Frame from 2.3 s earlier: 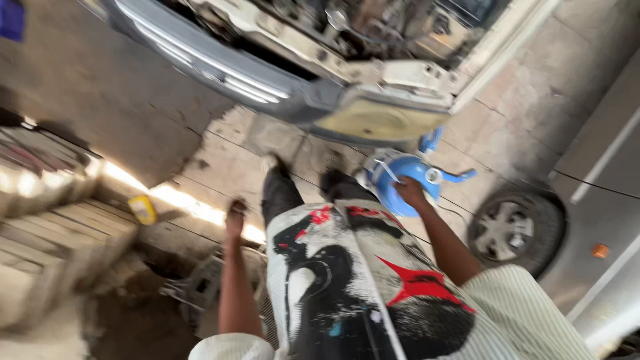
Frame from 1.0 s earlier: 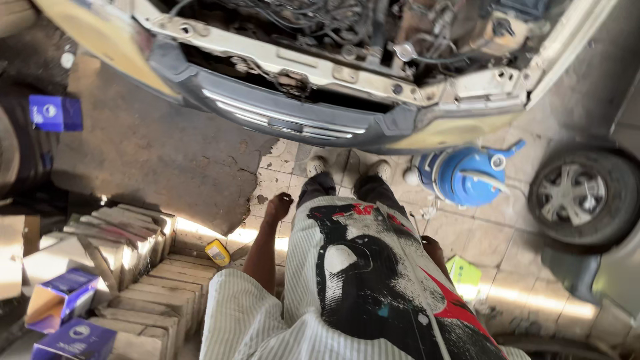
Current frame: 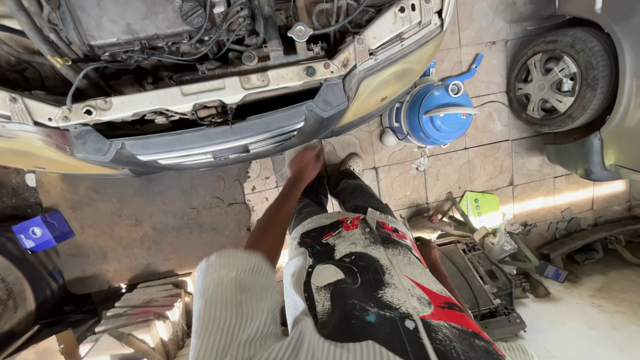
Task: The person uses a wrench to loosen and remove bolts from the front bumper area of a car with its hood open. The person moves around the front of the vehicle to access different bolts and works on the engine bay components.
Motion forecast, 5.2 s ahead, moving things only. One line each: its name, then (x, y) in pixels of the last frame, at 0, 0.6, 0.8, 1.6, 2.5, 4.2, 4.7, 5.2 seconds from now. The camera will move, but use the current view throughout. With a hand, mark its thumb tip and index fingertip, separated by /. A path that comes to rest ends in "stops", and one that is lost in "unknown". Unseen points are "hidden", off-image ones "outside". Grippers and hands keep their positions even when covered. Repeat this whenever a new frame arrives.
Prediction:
bunch of metal wrenches: hidden hidden hidden hidden (385, 91) (298, 189) (298, 181) (290, 171)
left hand: (328, 146)/(323, 149) (369, 46)/(368, 46) (364, 43)/(363, 38) (372, 53)/(362, 49) (396, 99)/(401, 109) (309, 192)/(325, 189) (308, 184)/(324, 184) (300, 176)/(315, 179)
right hand: (404, 233)/(406, 229) (413, 280)/(412, 286) (411, 279)/(409, 283) (415, 277)/(413, 276) (419, 245)/(418, 235) unknown

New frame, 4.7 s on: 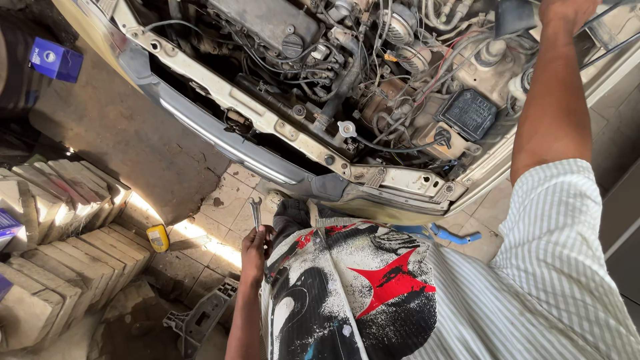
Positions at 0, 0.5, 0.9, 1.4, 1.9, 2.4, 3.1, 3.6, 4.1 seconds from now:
bunch of metal wrenches: (257, 216) (259, 203) (284, 181) (331, 214) (345, 315) outside outside outside outside
silver open-end wrench: hidden hidden (362, 235) (352, 306) (341, 359) outside outside outside outside
left hand: (261, 225)/(273, 235) (262, 214)/(271, 225) (282, 191)/(283, 204) (321, 223)/(318, 227) (331, 319)/(327, 318) outside outside outside outside

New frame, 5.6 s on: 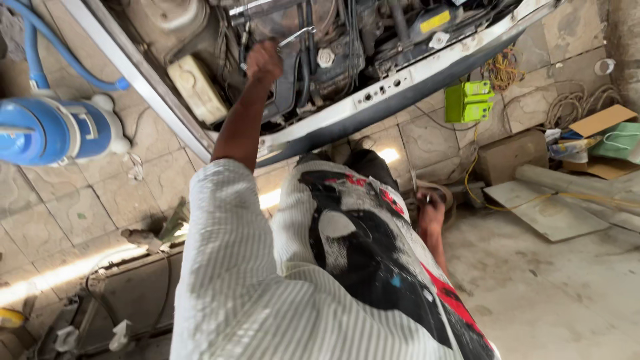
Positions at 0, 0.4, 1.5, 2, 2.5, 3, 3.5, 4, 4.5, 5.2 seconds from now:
bunch of metal wrenches: (285, 42) outside (265, 28) stops
silver open-end wrench: (415, 184) (413, 263) (426, 242) (396, 153) (371, 145) (352, 99) (323, 8) outside outside outside
small silver wrench: hidden hidden hidden hidden hidden hidden hidden hidden outside (314, 54)
left hand: (275, 31)/(273, 30) outside (328, 125)/(328, 116) (389, 161)/(392, 153) (374, 152)/(372, 145) (306, 179)/(308, 172) (303, 218)/(300, 212) (318, 229)/(317, 223) (336, 227)/(334, 221) (335, 218)/(333, 212)
right hand: (417, 190)/(418, 184) (413, 265)/(416, 258) (429, 255)/(428, 251) (403, 170)/(404, 160) (385, 160)/(383, 154) (363, 104)/(361, 98) outside outside outside (298, 41)/(291, 43)

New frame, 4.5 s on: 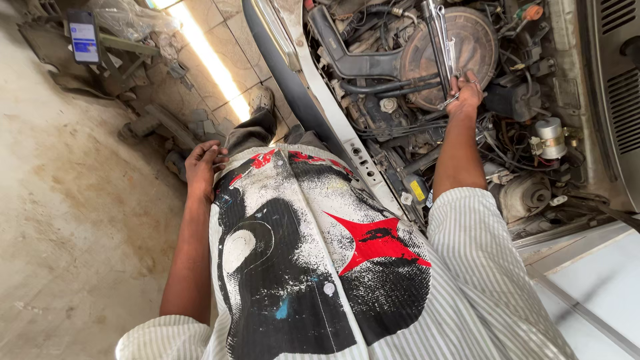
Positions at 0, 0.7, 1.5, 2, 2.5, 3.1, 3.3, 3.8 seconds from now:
small silver wrench: (448, 101) (393, 93) (311, 129) (299, 70) (295, 67) (295, 76) (300, 78) (310, 74)
left hand: (213, 148)/(219, 144) (225, 145)/(230, 140) (174, 115)/(180, 111) (125, 158)/(131, 157) (112, 155)/(119, 153) (118, 155)/(126, 153) (122, 154)/(129, 152) (125, 151)/(133, 149)
right hand: (460, 71)/(471, 56) (404, 74)/(402, 67) (310, 112)/(312, 110) (300, 54)/(303, 53) (301, 59)/(301, 58) (304, 63)/(303, 63) (309, 64)/(309, 63) (316, 72)/(319, 76)

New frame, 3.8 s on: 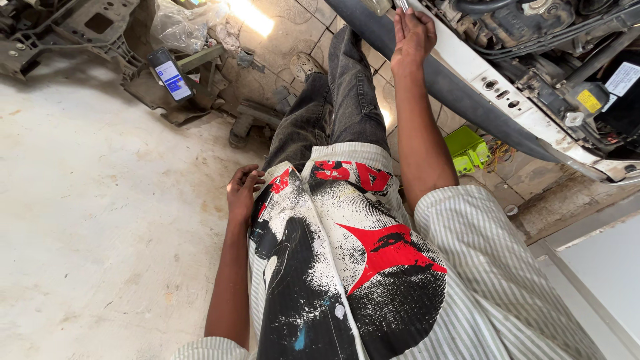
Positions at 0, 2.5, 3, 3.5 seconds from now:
small silver wrench: (403, 6) (352, 5) hidden hidden
right hand: (411, 1)/(416, 3) outside outside outside

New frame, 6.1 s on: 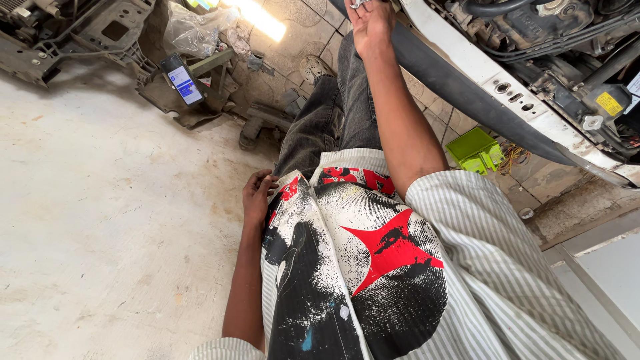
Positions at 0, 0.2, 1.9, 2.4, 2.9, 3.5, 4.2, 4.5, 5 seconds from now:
left hand: (268, 177)/(271, 171) (269, 177)/(271, 171) (270, 174)/(273, 169) (268, 174)/(270, 168) (270, 179)/(272, 174) (275, 170)/(277, 164) stops

